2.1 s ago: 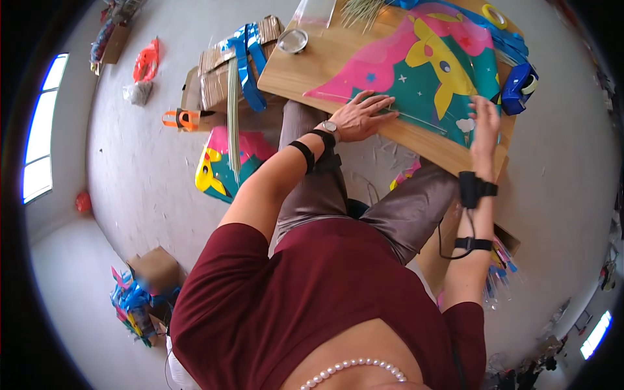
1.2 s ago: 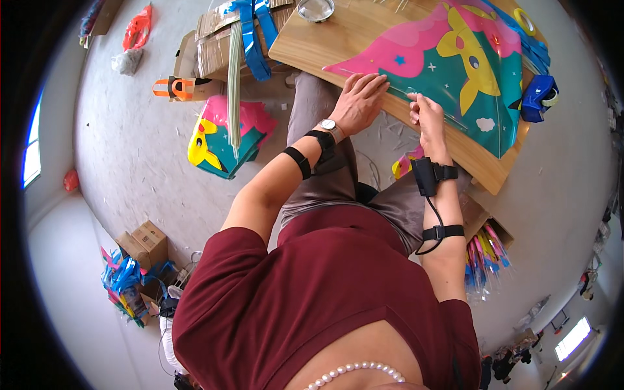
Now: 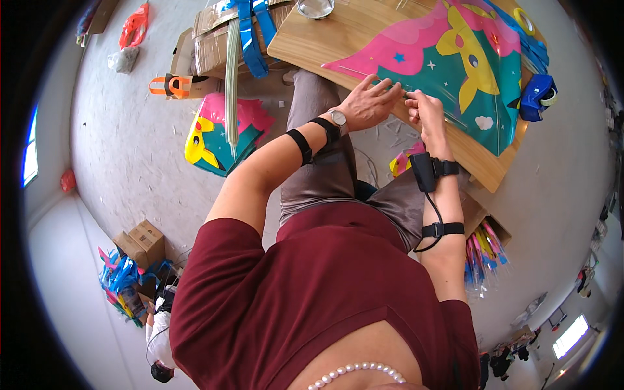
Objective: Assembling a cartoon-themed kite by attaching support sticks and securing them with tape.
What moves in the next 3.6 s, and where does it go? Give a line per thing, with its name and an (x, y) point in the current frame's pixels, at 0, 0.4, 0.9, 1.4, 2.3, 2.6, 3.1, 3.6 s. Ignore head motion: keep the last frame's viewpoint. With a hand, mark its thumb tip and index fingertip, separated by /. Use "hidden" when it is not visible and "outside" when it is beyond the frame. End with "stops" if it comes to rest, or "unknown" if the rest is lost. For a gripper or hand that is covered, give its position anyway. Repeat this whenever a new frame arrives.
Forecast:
left hand: (386, 108)/(401, 95) (385, 108)/(402, 94) (391, 105)/(405, 90) (391, 112)/(406, 89) (393, 117)/(410, 99) (395, 119)/(411, 100) (394, 131)/(393, 116) (395, 68)/(389, 67)
right hand: (417, 90)/(406, 94) (420, 92)/(411, 93) (421, 87)/(427, 88) (424, 84)/(425, 85) (404, 82)/(423, 85) (419, 80)/(425, 84) (428, 128)/(436, 115) (455, 124)/(468, 113)

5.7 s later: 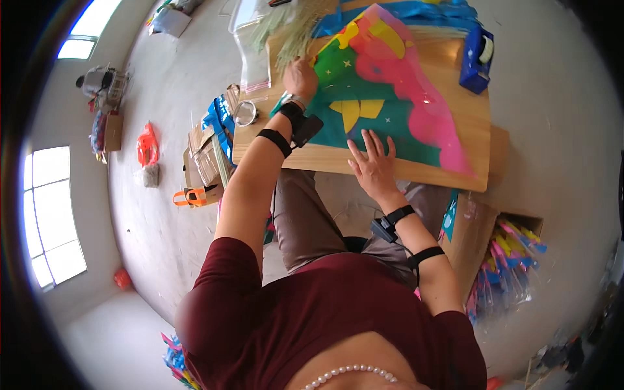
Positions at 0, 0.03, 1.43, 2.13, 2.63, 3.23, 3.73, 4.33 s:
thin bamboo support stick: hidden hidden hidden (388, 96) (389, 178) (407, 151) stops
left hand: (307, 66)/(307, 58) (309, 68)/(309, 60) (300, 39)/(300, 39) (337, 117)/(336, 117) (374, 184)/(378, 178) (409, 155)/(411, 152) (414, 150)/(416, 149) (413, 151)/(415, 149)
right hand: (353, 161)/(351, 141) (354, 161)/(352, 142) (372, 157)/(366, 140) (395, 138)/(401, 121) (429, 167)/(423, 168) (458, 179)/(463, 173) (467, 178)/(473, 164) (464, 177)/(469, 160)

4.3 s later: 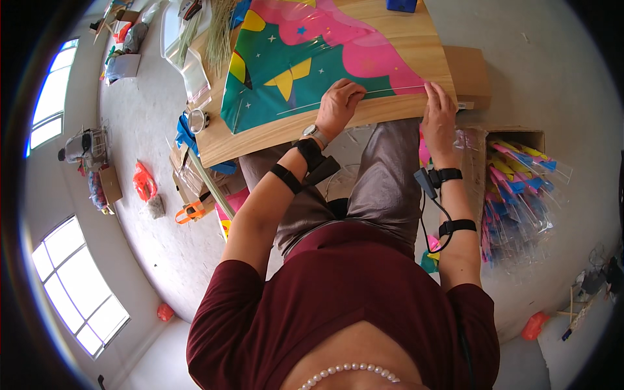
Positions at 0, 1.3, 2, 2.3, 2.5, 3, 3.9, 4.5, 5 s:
left hand: (361, 94)/(362, 90) (362, 94)/(364, 92) (355, 89)/(357, 86) (353, 87)/(354, 84) (349, 87)/(351, 84) (344, 93)/(346, 90) (288, 129)/(278, 112) unknown

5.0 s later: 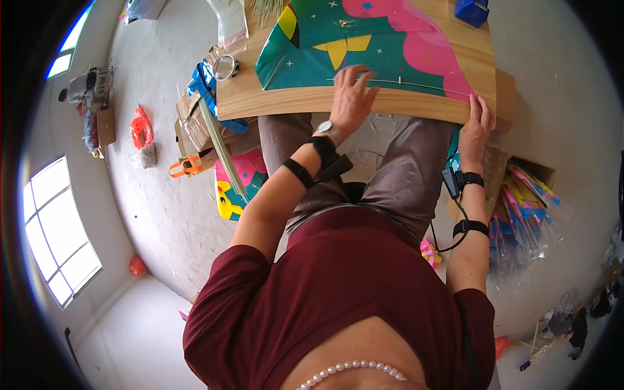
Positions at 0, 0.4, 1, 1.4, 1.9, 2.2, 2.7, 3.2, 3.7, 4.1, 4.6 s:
left hand: (374, 87)/(373, 71) (393, 85)/(392, 77) unknown

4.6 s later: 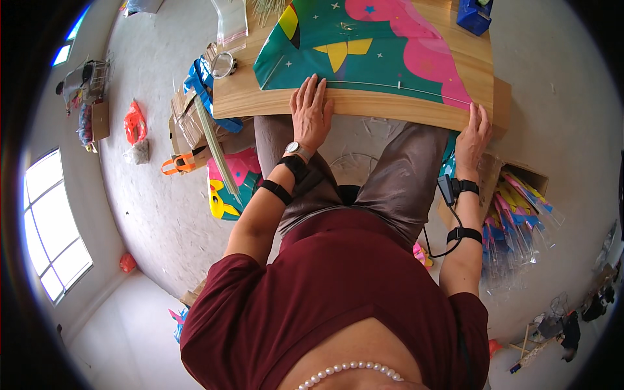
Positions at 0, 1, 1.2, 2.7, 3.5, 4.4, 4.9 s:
long strip of clear tape: hidden hidden hidden (471, 82) (460, 96) (382, 99) (369, 126)

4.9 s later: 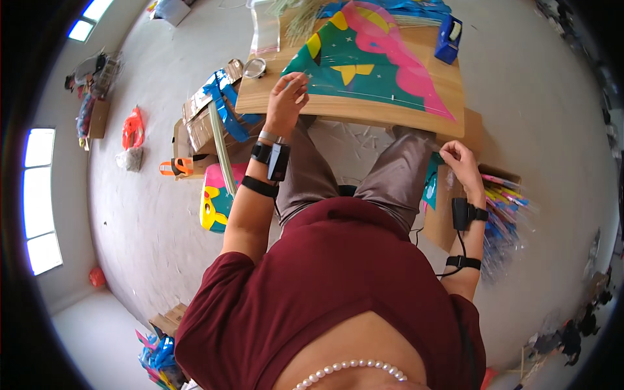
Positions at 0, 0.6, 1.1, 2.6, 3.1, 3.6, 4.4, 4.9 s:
long strip of clear tape: (373, 119) (385, 113) (387, 111) stops
left hand: (298, 79)/(300, 77) (311, 86)/(310, 84) (322, 95)/(320, 94) (325, 96)/(315, 94) stops
right hand: (443, 153)/(444, 152) (454, 133)/(452, 133) (451, 127)/(449, 127) (450, 119)/(452, 121) stops

